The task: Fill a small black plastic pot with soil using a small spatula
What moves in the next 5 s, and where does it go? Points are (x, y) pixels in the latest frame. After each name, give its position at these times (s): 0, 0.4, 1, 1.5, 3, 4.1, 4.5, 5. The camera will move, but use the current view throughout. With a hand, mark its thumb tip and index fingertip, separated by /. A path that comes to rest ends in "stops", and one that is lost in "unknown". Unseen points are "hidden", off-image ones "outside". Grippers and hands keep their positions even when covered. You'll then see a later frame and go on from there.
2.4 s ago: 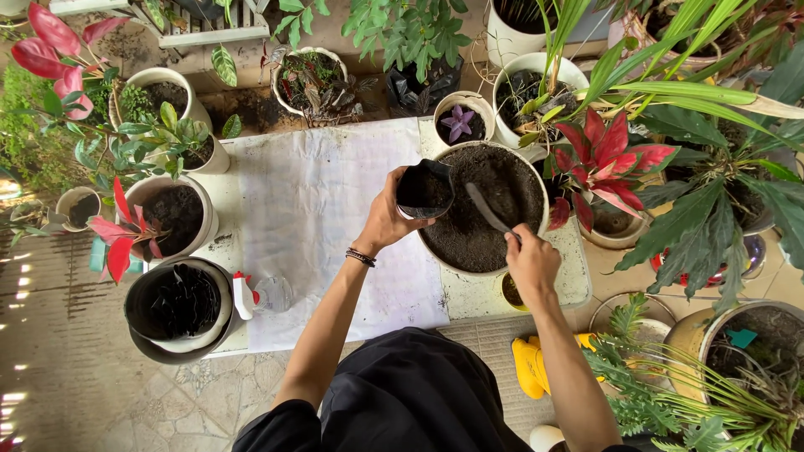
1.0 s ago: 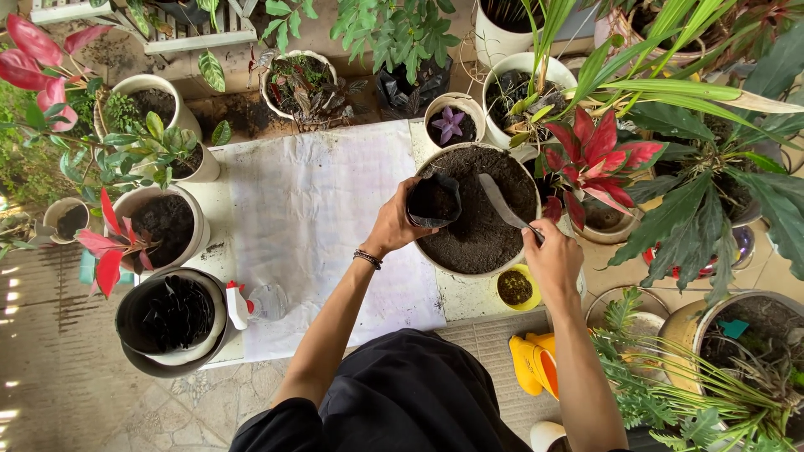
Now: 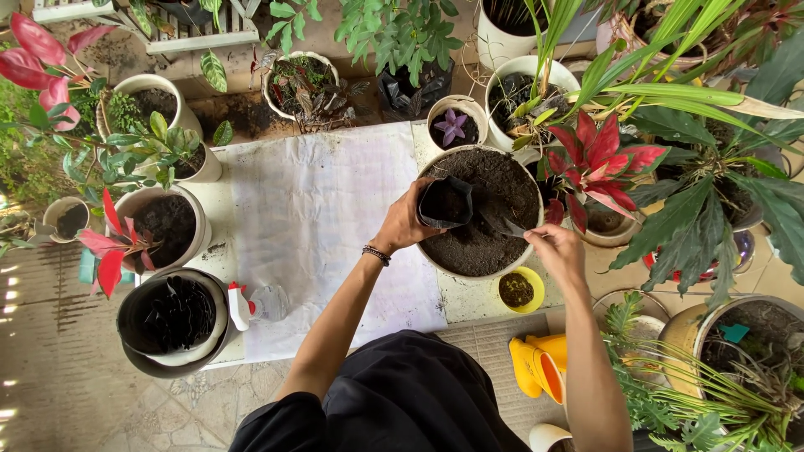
small metal spatula: (507, 225) (518, 212) (479, 213) (477, 206) (482, 221) (479, 221) (482, 221) (531, 208)
right hand: (529, 240)/(527, 239) (572, 231)/(565, 227) (503, 213)/(514, 218) (499, 203)/(507, 212) (507, 217)/(516, 224) (501, 215)/(513, 225) (511, 221)/(522, 229) (544, 235)/(549, 232)

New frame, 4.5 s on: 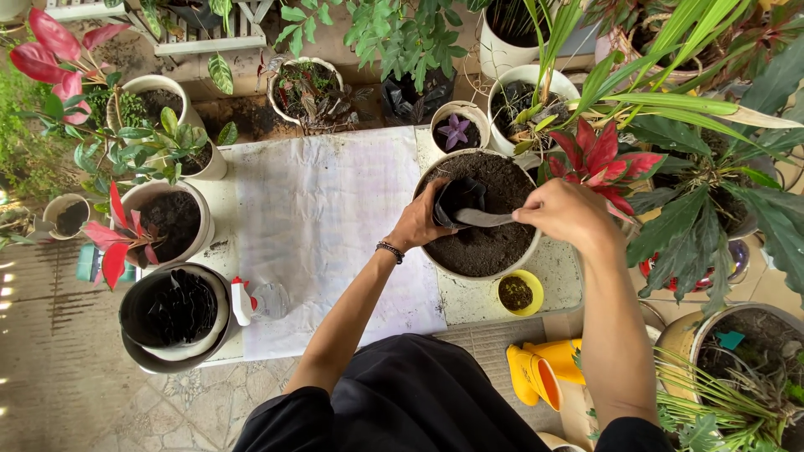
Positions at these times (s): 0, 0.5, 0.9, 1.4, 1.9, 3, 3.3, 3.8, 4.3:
small metal spatula: (486, 218) (532, 211) (508, 225) (515, 221) (521, 204) (507, 198) (508, 203) (539, 193) (529, 229)
left hand: (456, 233)/(450, 179) (455, 227)/(438, 174) (451, 227)/(432, 174) (451, 230)/(435, 176) (462, 231)/(449, 177) (466, 233)/(454, 181) (468, 234)/(456, 181) (452, 225)/(435, 172) (453, 227)/(434, 174)
right hand: (515, 218)/(524, 228) (544, 237)/(549, 235) (515, 241)/(515, 243) (528, 232)/(530, 234) (560, 222)/(559, 221) (534, 190)/(547, 195) (534, 199)/(541, 206) (566, 206)/(571, 204) (539, 246)/(538, 248)

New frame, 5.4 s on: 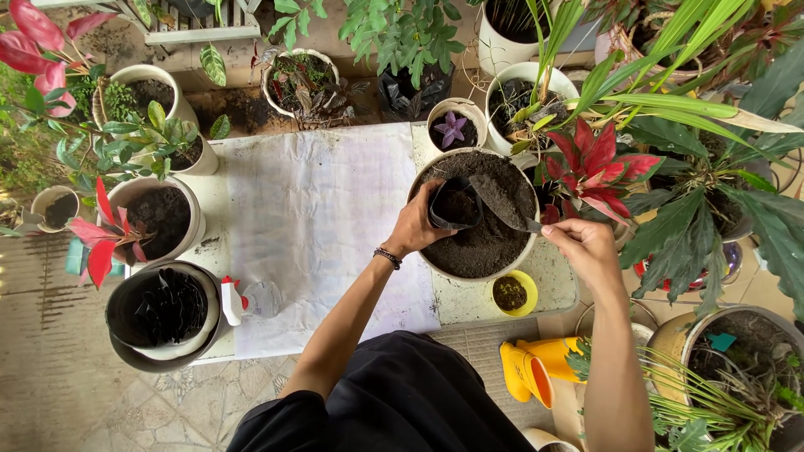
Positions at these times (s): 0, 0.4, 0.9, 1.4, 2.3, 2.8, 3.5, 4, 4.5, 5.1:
small black plastic pot: (454, 205) (456, 207) (456, 206) (454, 207) (452, 202) (452, 204) (451, 195) (421, 169) (413, 181) (410, 192)
small metal spatula: (510, 213) (488, 218) (496, 205) (482, 201) (483, 216) (530, 197) (497, 253) (429, 241) (446, 229) (479, 217)
left hand: (455, 234)/(443, 180) (459, 237)/(451, 183) (459, 236)/(448, 184) (460, 235)/(448, 183) (459, 233)/(444, 172) (439, 192)/(440, 172) (458, 227)/(441, 163) (437, 205)/(402, 133) (430, 216)/(393, 149) (426, 227)/(392, 163)
right hand: (545, 230)/(544, 231) (525, 223)/(527, 225) (530, 202)/(540, 204) (506, 198)/(516, 209) (511, 212)/(517, 217) (556, 215)/(561, 216) (519, 285)/(520, 288) (445, 265)/(445, 266) (459, 255)/(458, 256) (493, 247)/(494, 247)

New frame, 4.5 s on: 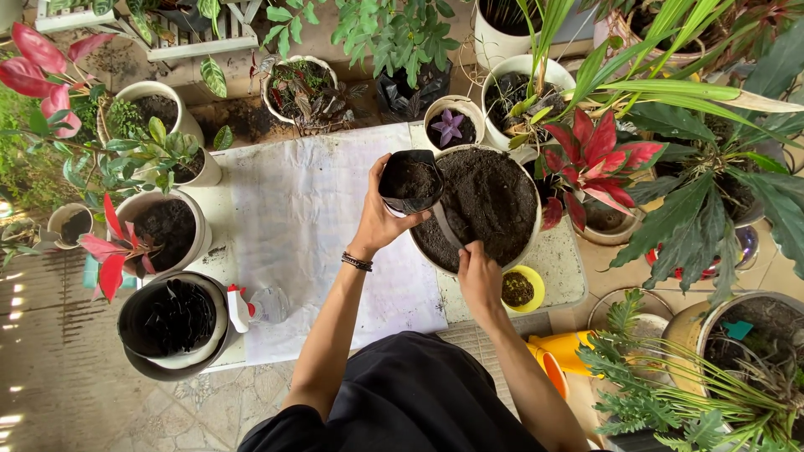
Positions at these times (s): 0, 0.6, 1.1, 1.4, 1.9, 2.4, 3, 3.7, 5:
small black plastic pot: (410, 182) (408, 193) (407, 198) (411, 202) (429, 206) (438, 204) stops
small metal spatula: (447, 229) (480, 214) (446, 219) (469, 210) (490, 212) (492, 223) (492, 214) (466, 217) (499, 191)
left hand: (429, 217)/(388, 152) (425, 228)/(388, 165) (424, 230)/(386, 170) (427, 236)/(392, 174) (439, 237)/(414, 177) (449, 232)/(430, 178) (446, 239)/(425, 171) (447, 236)/(427, 174) (448, 235)/(428, 179)
right hand: (462, 254)/(461, 254) (495, 244)/(496, 244) (458, 238)/(456, 237) (484, 238)/(481, 238) (508, 242)/(505, 242) (499, 241)/(498, 244) (513, 239)/(510, 241) (507, 218)/(504, 221) (533, 211)/(532, 212)

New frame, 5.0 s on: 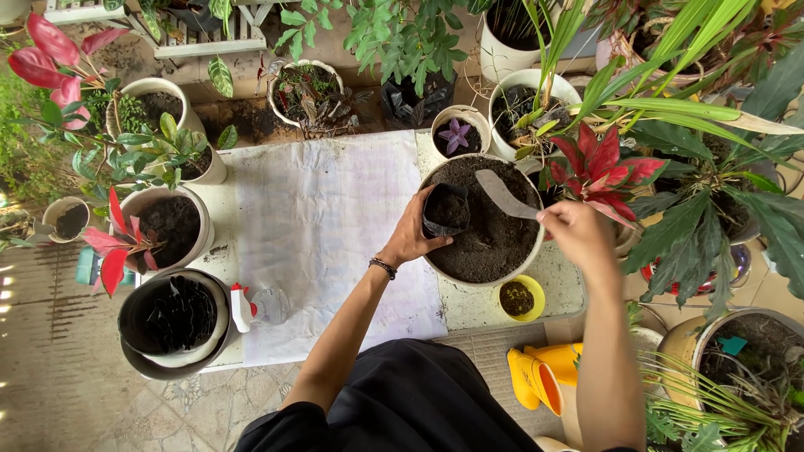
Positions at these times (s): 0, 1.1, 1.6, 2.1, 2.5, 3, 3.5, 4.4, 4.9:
small metal spatula: (507, 200) (506, 221) (477, 223) (478, 211) (469, 215) (470, 218) (508, 191) (482, 231) (495, 258)
right hand: (541, 220)/(539, 221) (534, 245)/(535, 250) (519, 227)/(516, 230) (511, 205)/(515, 214) (495, 210)/(500, 216) (496, 212)/(503, 219) (542, 198)/(547, 207) (489, 250)/(496, 244) (457, 194)/(456, 197)

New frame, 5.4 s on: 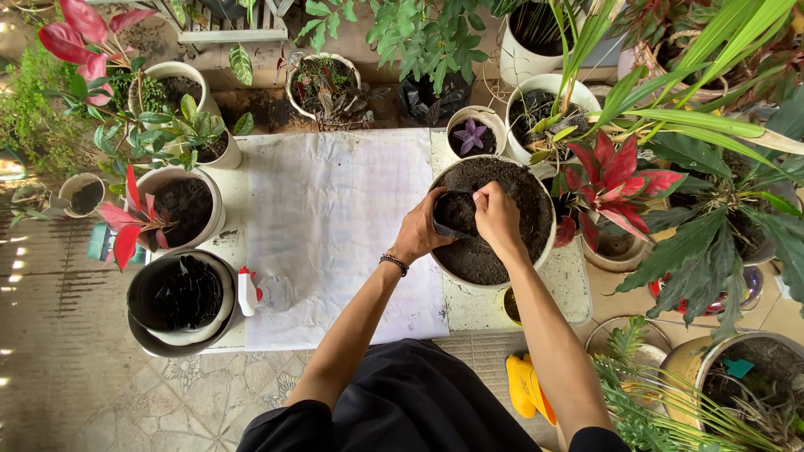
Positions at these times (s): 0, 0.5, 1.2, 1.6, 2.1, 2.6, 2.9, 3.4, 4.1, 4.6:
left hand: (454, 240)/(446, 189) (456, 242)/(446, 189) (436, 221)/(432, 209) (431, 222)/(431, 203) (432, 203)/(431, 197) (432, 200)/(431, 192) (437, 193)/(437, 190) (435, 195)/(438, 193) (433, 197)/(440, 184) (439, 198)/(438, 183)
right hand: (479, 195)/(478, 198) (480, 196)/(479, 199) (478, 199)/(476, 199) (455, 222)/(453, 222) (461, 226)/(454, 224) (468, 218)/(449, 214) (472, 221)/(456, 223) (473, 222)/(459, 215) (473, 229)/(456, 220) (474, 248)/(469, 222)

